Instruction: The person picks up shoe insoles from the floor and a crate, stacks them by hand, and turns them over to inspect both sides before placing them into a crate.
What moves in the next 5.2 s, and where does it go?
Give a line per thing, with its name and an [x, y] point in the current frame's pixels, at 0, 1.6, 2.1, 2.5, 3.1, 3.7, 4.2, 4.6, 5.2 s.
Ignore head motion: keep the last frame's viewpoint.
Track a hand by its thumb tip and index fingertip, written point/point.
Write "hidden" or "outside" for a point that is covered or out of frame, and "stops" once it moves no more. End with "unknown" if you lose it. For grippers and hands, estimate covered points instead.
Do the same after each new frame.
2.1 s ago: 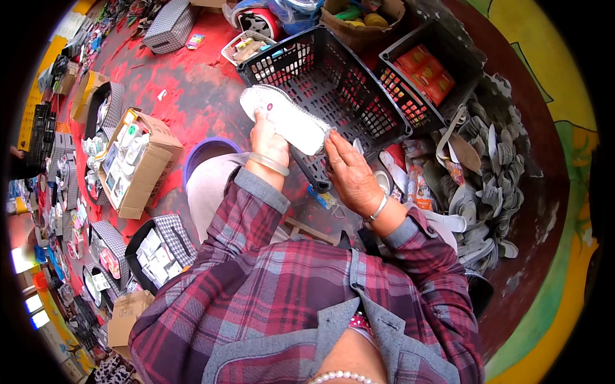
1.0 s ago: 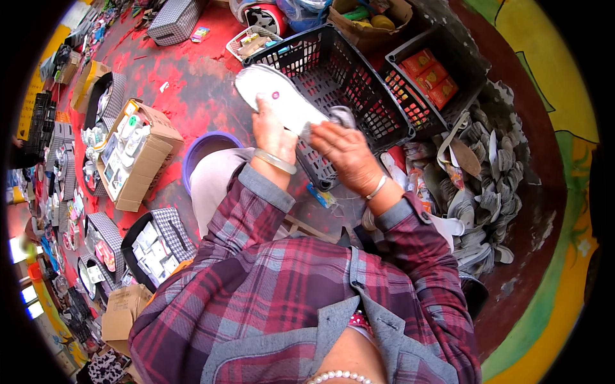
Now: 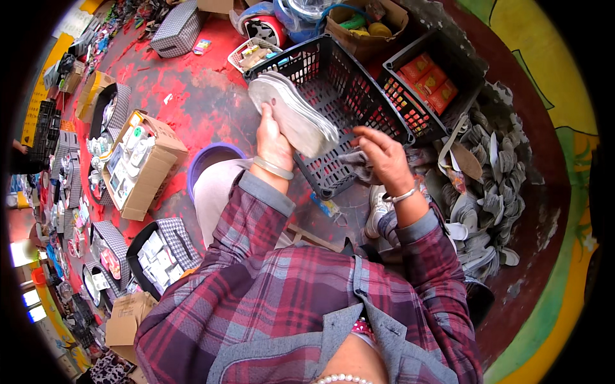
insole stack with red sticker: [293, 114] [326, 100] [331, 101] [332, 96] [333, 96] [332, 97] [333, 97] [329, 94] [326, 97]
left hand: [263, 102]/[281, 96] [324, 100]/[319, 100] [323, 102]/[323, 99] [343, 113]/[322, 109] [346, 121]/[326, 111] [346, 119]/[333, 114] [356, 132]/[355, 130] [347, 128]/[345, 128] [318, 96]/[313, 90]
right hand: [358, 148]/[355, 135] [387, 164]/[388, 151] [390, 165]/[389, 151] [389, 173]/[388, 157] [387, 179]/[386, 164] [388, 180]/[387, 165] [387, 180]/[387, 164] [388, 178]/[387, 163] [387, 178]/[390, 170]

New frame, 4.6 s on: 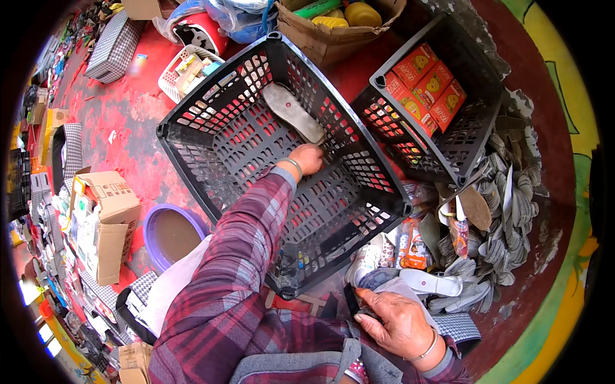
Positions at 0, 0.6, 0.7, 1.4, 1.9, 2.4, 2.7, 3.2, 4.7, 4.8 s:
tied bundle of grey-white insoles: hidden hidden hidden hidden hidden [513, 276] [406, 375] [331, 353] [310, 327] [324, 327]
grey wiping cloth: hidden hidden hidden hidden hidden [508, 329] [504, 318] [489, 282] [381, 312] [449, 254]
left hand: [319, 159]/[318, 157] [281, 111]/[274, 101] [270, 108]/[267, 105] outside unknown
right hand: [360, 320]/[362, 293] [358, 323]/[365, 307] [361, 325]/[365, 313] [512, 230]/[535, 223] [518, 213]/[522, 212] [523, 315]/[524, 299] [457, 382]/[452, 367] [538, 274]/[519, 265] [388, 315]/[394, 318] [463, 254]/[474, 243]

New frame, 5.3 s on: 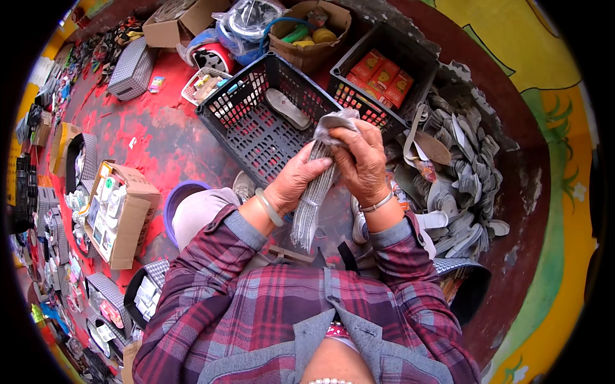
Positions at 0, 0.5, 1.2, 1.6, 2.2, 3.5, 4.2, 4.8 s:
tied bundle of grey-white insoles: [315, 187] [310, 158] [327, 175] [317, 185] [320, 181] [319, 173] [301, 158] [295, 142]
grey wiping cloth: [334, 125] [368, 133] [376, 148] [337, 150] [357, 142] [357, 122] [348, 157] [340, 168]
left hand: [327, 157]/[334, 142] [292, 131]/[318, 130] [322, 148]/[346, 152] [323, 150]/[340, 152] [326, 156]/[339, 166] [315, 138]/[337, 143] [270, 124]/[284, 126] [285, 118]/[307, 120]
right hand: [336, 145]/[336, 130] [371, 147]/[371, 135] [381, 153]/[377, 144] [359, 158]/[348, 143] [373, 150]/[367, 139] [365, 130]/[367, 113] [356, 142]/[346, 133] [326, 155]/[318, 145]

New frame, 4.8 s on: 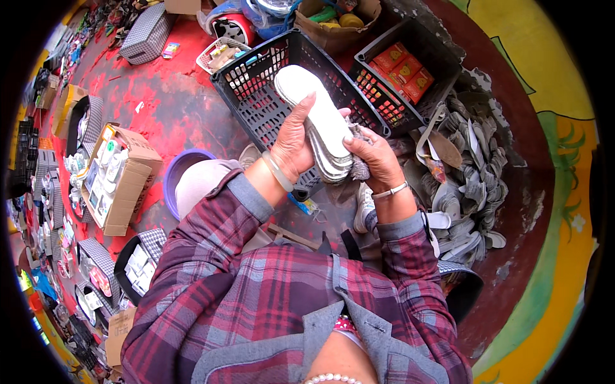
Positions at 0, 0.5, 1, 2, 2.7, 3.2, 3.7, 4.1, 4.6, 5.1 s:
tied bundle of grey-white insoles: [317, 120] [307, 98] [279, 101] [298, 109] [300, 103] [292, 89] [353, 138] [370, 153] [362, 143] [364, 143]
grey wiping cloth: [360, 154] [320, 132] [336, 148] [347, 121] [350, 120] [370, 125] [410, 111] [434, 109] [410, 129] [410, 108]
left hand: [312, 93]/[332, 99] [310, 93]/[329, 101] [259, 72]/[278, 75] [272, 78]/[299, 80] [271, 73]/[311, 79] [253, 69]/[311, 70] [340, 119]/[367, 137] [349, 137]/[369, 154] [356, 156]/[369, 146] [360, 166]/[370, 146]
right hand: [348, 138]/[340, 126] [323, 144]/[320, 116] [349, 163]/[343, 144] [356, 140]/[353, 116] [363, 136]/[368, 106] [377, 132]/[380, 110] [408, 123]/[412, 102] [436, 121]/[441, 103] [423, 138]/[418, 120] [416, 124]/[413, 102]

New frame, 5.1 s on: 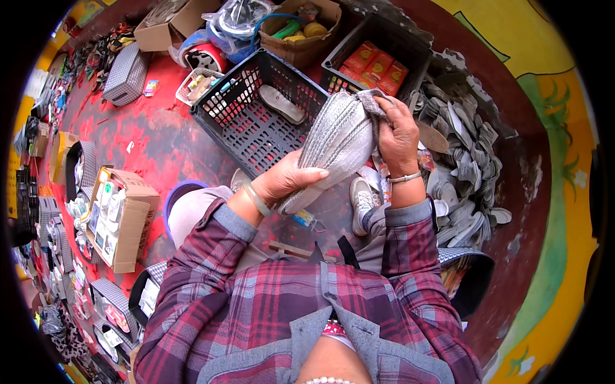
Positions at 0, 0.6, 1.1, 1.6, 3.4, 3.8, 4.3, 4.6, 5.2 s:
tied bundle of grey-white insoles: [332, 149] [327, 129] [324, 156] [328, 154] [323, 146] [315, 156] [318, 170] [327, 166] [310, 162]
grey wiping cloth: [373, 104] [300, 159] [344, 117] [354, 123] [350, 159] [345, 126] [335, 128] [356, 119] [340, 122]
left hand: [330, 172]/[341, 150] [317, 163]/[326, 146] [332, 175]/[338, 155] [333, 177]/[341, 155] [324, 143]/[323, 124] [305, 134]/[323, 126] [313, 136]/[329, 125] [317, 140]/[331, 129] [302, 128]/[323, 116]
right hand: [384, 119]/[374, 98] [332, 155]/[314, 149] [363, 129]/[353, 112] [370, 126]/[363, 114] [347, 128]/[344, 132] [348, 142]/[350, 120] [354, 133]/[345, 123] [372, 127]/[362, 115] [357, 140]/[346, 119]

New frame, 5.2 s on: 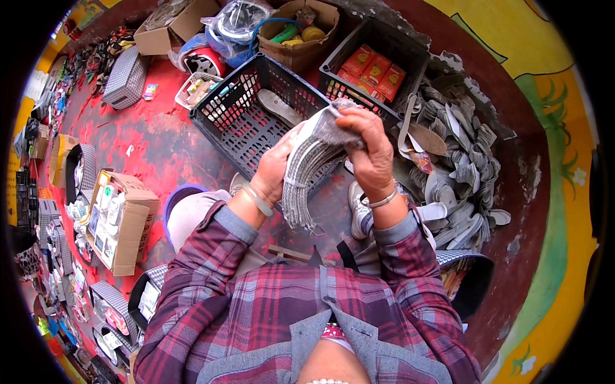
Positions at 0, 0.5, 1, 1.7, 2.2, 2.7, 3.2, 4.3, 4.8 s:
tied bundle of grey-white insoles: [307, 165] [307, 176] [311, 172] [293, 147] [312, 180] [316, 191] [280, 135] [269, 128] [289, 122]
grey wiping cloth: [337, 126] [321, 131] [342, 118] [294, 189] [311, 146] [308, 157] [351, 167] [354, 160] [322, 178]
left hand: [300, 132]/[321, 119] [307, 146]/[328, 143] [313, 150]/[329, 153] [282, 126]/[295, 128] [305, 142]/[319, 142] [314, 150]/[324, 151] [253, 120]/[268, 113] [239, 120]/[254, 112] [289, 124]/[268, 107]
right hand: [354, 143]/[343, 123] [340, 140]/[331, 128] [359, 125]/[351, 113] [313, 192]/[296, 193] [329, 152]/[316, 146] [332, 152]/[314, 148] [362, 165]/[351, 163] [359, 159]/[355, 155] [305, 163]/[328, 125]

